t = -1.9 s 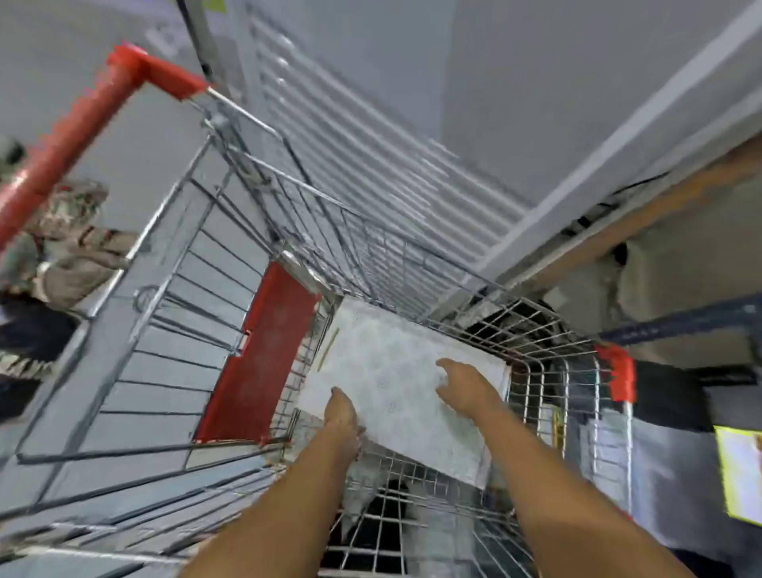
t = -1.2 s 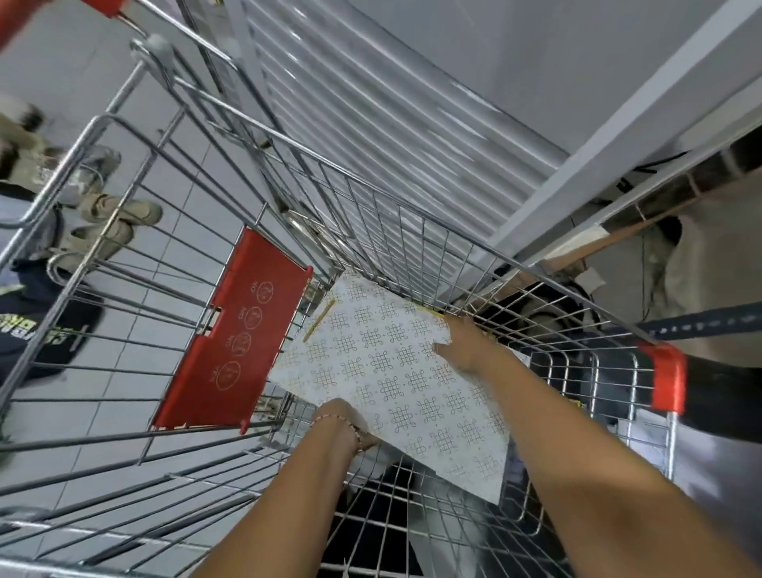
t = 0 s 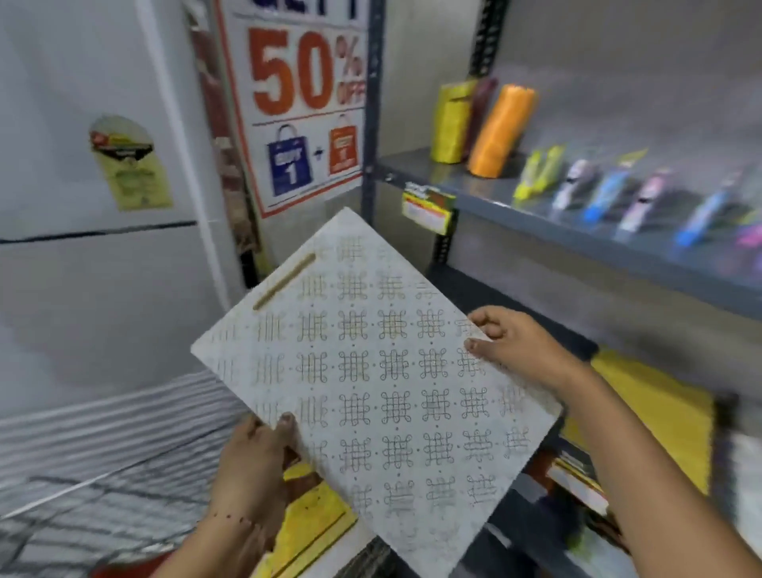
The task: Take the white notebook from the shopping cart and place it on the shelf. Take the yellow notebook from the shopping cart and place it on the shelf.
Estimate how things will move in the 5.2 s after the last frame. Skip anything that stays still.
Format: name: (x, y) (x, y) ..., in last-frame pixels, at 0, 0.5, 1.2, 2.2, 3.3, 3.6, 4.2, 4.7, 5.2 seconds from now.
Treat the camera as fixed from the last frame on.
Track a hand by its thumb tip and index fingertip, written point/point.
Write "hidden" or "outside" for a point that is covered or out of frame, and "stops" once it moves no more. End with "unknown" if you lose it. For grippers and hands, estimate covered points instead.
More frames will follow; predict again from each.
white paper bag with gold knot pattern: (379, 387) (660, 527) outside outside outside stops
small yellow floral paper bag: (312, 510) (312, 510) (312, 510) (312, 510) (312, 510) (312, 510) (287, 514) (287, 509) (334, 440)
left hand: (291, 415)/(296, 411) (543, 458)/(544, 463) outside outside (437, 491)/(433, 482) (290, 520)/(290, 516) (275, 556)/(279, 553) (272, 531)/(272, 554) (304, 463)/(307, 471)
right hand: (463, 343)/(458, 332) outside outside outside (580, 469)/(568, 455) (369, 457)/(356, 450) (300, 508)/(282, 480) (303, 472)/(300, 475) (370, 424)/(365, 416)

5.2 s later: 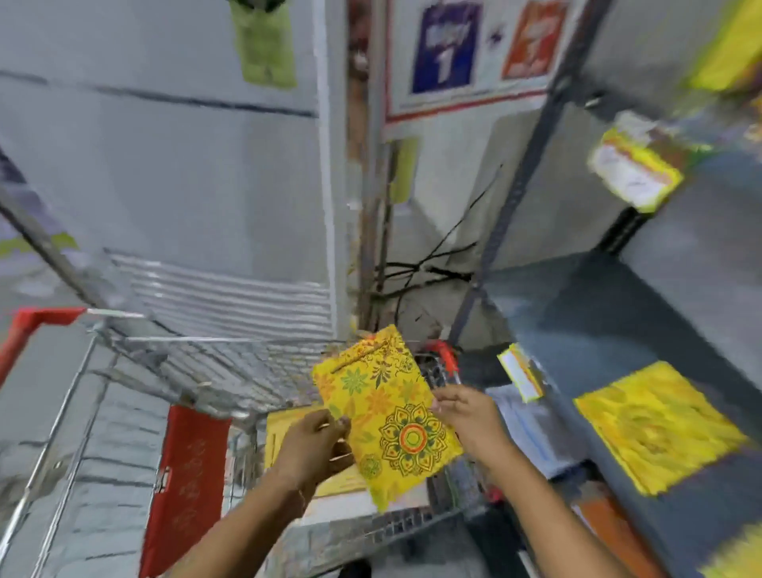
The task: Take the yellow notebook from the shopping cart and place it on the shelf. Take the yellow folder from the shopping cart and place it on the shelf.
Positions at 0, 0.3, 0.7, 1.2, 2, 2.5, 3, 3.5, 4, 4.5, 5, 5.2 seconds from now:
small yellow floral paper bag: (387, 416) (551, 439) (687, 436) (672, 427) (662, 427) (663, 429) (664, 430) (656, 425) stops
plain yellow paper bag: (292, 443) (292, 443) (292, 443) (292, 443) (292, 443) (292, 443) (292, 443) (292, 443) (328, 444) (327, 445) (342, 439) (368, 417)
left hand: (349, 421)/(347, 433) (505, 422)/(504, 433) (676, 394)/(664, 399) (664, 386)/(662, 391) (651, 427)/(628, 405) (599, 423)/(606, 403) (597, 424)/(596, 398) (334, 426)/(341, 441) (300, 457)/(313, 470) (313, 477)/(313, 479) (298, 484)/(293, 472) (312, 456)/(308, 434)
right hand: (436, 414)/(433, 405) (633, 491)/(650, 486) outside (714, 480)/(719, 481) (669, 468)/(710, 468) (653, 486)/(684, 471) (661, 482)/(699, 471) (462, 377)/(457, 379) (360, 414)/(358, 401) (351, 410)/(348, 395) (374, 384)/(375, 389) (426, 369)/(425, 372)

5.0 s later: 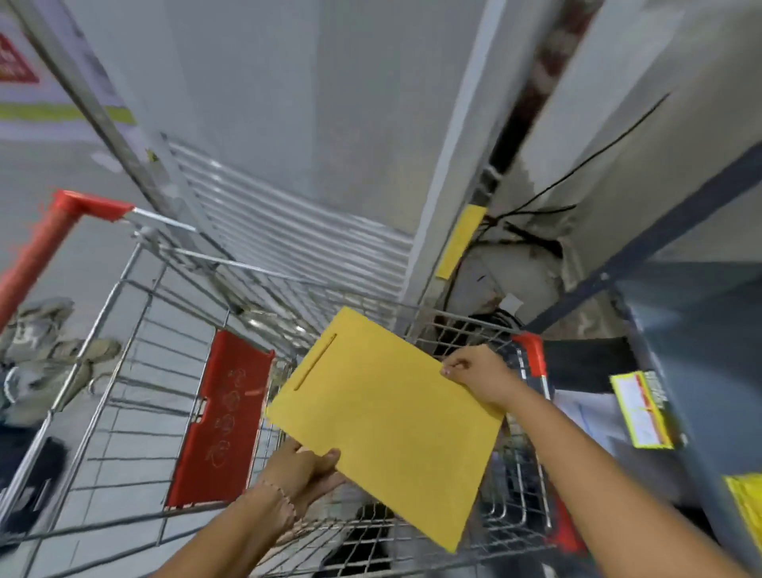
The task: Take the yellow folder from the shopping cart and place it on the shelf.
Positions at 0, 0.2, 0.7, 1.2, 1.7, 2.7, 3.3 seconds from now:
plain yellow paper bag: (391, 420) (441, 430) outside hidden outside outside outside
left hand: (337, 464)/(333, 447) (364, 461)/(362, 428) outside outside outside outside (546, 476)/(568, 492)
right hand: (441, 370)/(441, 376) (529, 386)/(524, 388) unknown

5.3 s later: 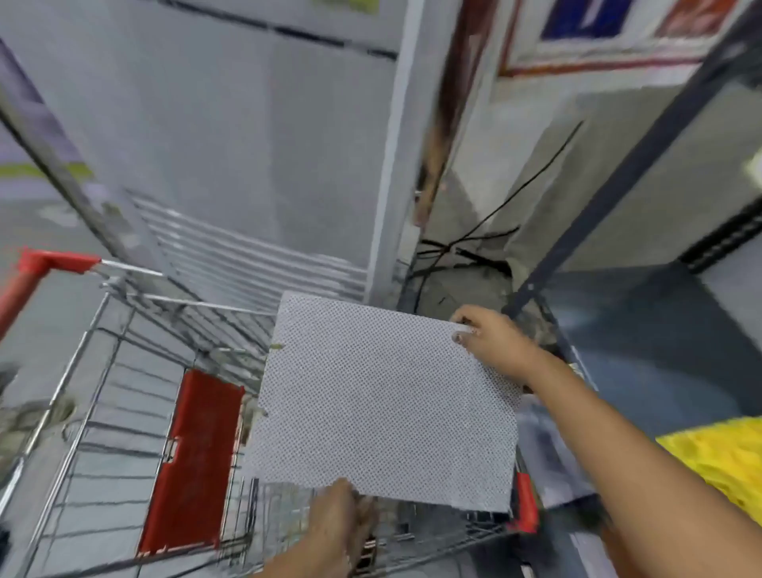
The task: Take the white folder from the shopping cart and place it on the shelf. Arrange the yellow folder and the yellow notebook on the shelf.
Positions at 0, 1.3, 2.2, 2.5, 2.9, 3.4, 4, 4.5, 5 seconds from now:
white dotted paper bag: (387, 403) outside outside outside outside outside outside outside outside
left hand: (356, 502)/(360, 497) outside outside outside outside outside outside outside outside

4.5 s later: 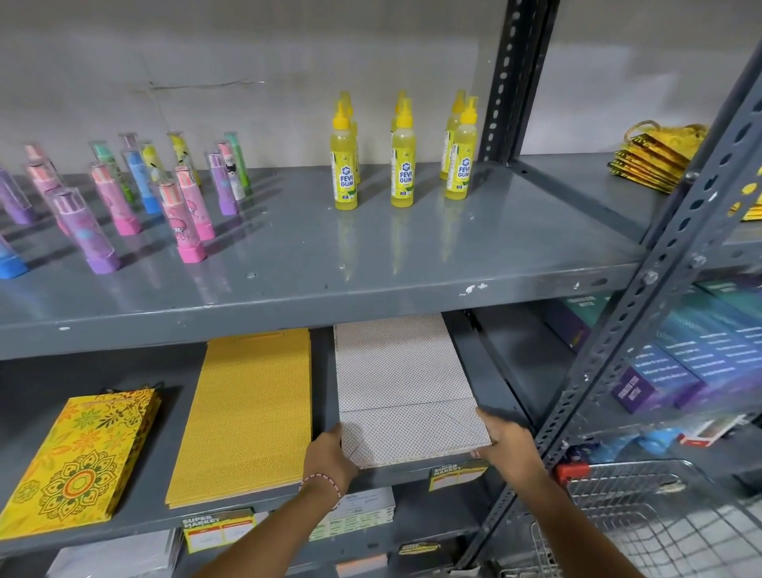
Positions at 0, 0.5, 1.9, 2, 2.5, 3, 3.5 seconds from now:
left hand: (356, 467)/(344, 430) (320, 492)/(293, 434) (172, 517)/(170, 477) (172, 520)/(171, 477) (50, 525)/(23, 474) outside/(5, 500) outside/(14, 509)
right hand: (476, 458)/(472, 413) (425, 435)/(416, 391) (297, 496)/(304, 440) (295, 499)/(302, 442) (134, 527)/(159, 455) (93, 525)/(106, 473) (93, 525)/(110, 472)

